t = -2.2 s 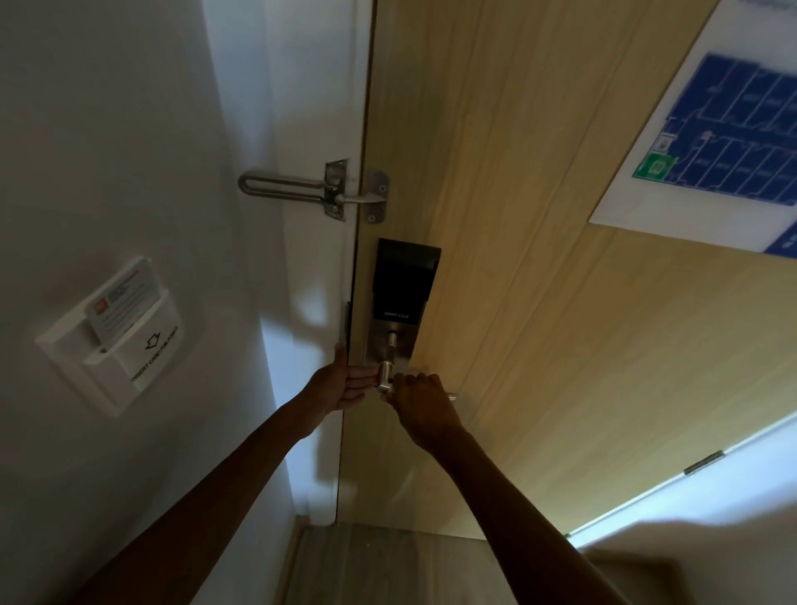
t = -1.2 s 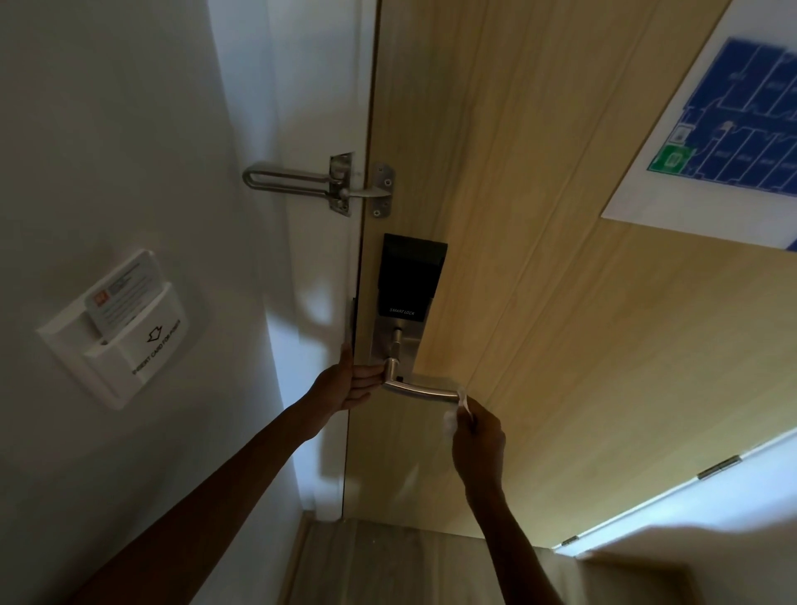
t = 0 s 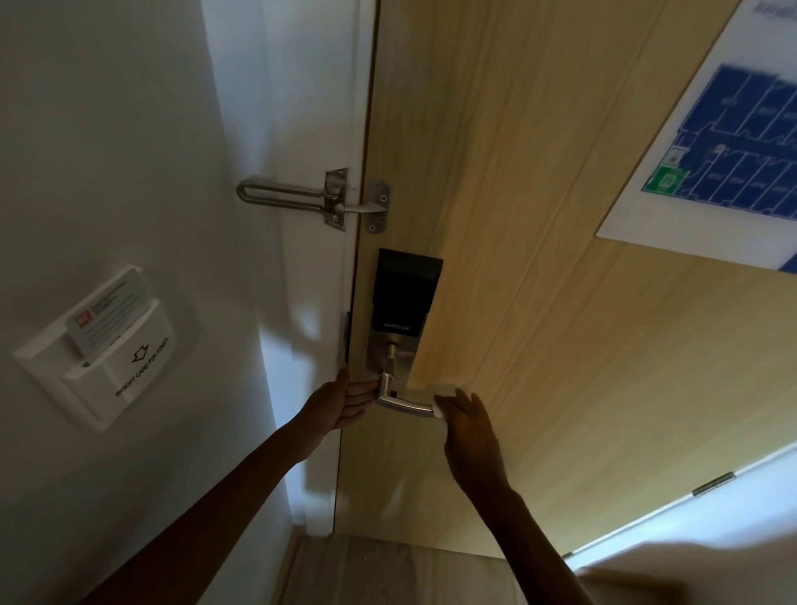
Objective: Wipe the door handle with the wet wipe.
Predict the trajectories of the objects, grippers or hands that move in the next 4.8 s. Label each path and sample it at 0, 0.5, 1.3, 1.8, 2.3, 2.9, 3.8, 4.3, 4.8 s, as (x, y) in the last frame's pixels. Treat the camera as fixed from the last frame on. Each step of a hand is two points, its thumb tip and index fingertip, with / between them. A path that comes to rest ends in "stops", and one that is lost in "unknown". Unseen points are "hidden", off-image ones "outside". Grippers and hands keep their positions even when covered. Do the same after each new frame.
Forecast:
white wet wipe: (437, 408) (439, 411) (394, 414) (394, 410) (410, 419) (424, 413) (408, 409) (386, 380) (386, 382)
left hand: (346, 364)/(382, 385) (353, 371)/(379, 393) (347, 353)/(380, 385) (349, 359)/(380, 384) (378, 385)/(381, 392) (419, 412)/(407, 395) (390, 408)/(392, 388) (379, 386)/(381, 393) (386, 376)/(376, 391)
right hand: (451, 423)/(436, 395) (453, 425)/(441, 395) (393, 407)/(390, 402) (402, 410)/(400, 401) (405, 404)/(409, 404) (444, 410)/(442, 402) stops

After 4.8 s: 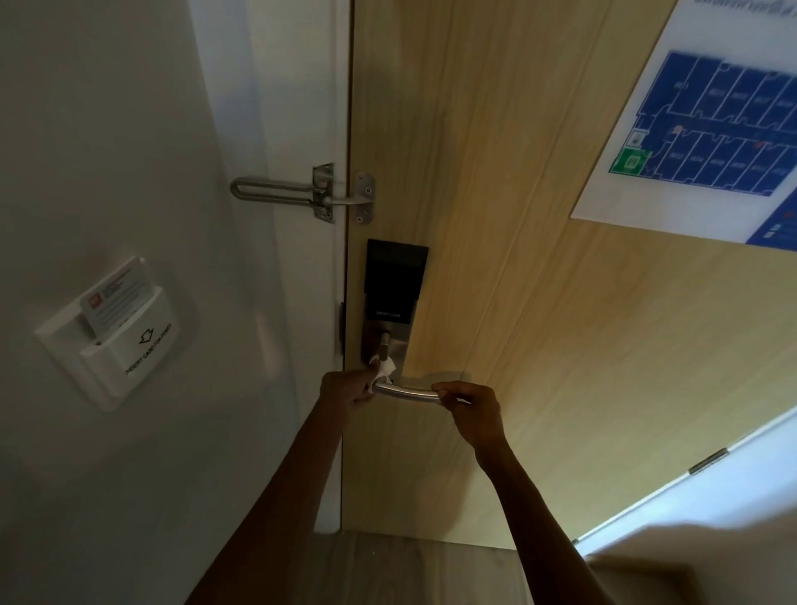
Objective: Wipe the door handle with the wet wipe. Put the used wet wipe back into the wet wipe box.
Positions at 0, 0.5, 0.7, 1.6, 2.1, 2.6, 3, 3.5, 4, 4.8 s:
white wet wipe: (382, 371) (377, 377) (381, 379) (381, 385) (392, 388) (394, 393) (387, 397) (445, 404) (568, 451) outside
left hand: (382, 365)/(373, 380) (376, 368)/(389, 371) (379, 369)/(377, 381) (379, 367)/(384, 392) (375, 367)/(373, 377) (381, 380)/(373, 381) (374, 385)/(366, 392) (391, 423)/(386, 432) (505, 453)/(497, 456) outside
right hand: (443, 393)/(435, 386) (442, 392)/(434, 386) (442, 394)/(434, 387) (441, 394)/(435, 385) (443, 392)/(437, 385) (417, 383)/(411, 377) (403, 383)/(404, 383) (470, 398)/(470, 399) (603, 459)/(603, 463) outside

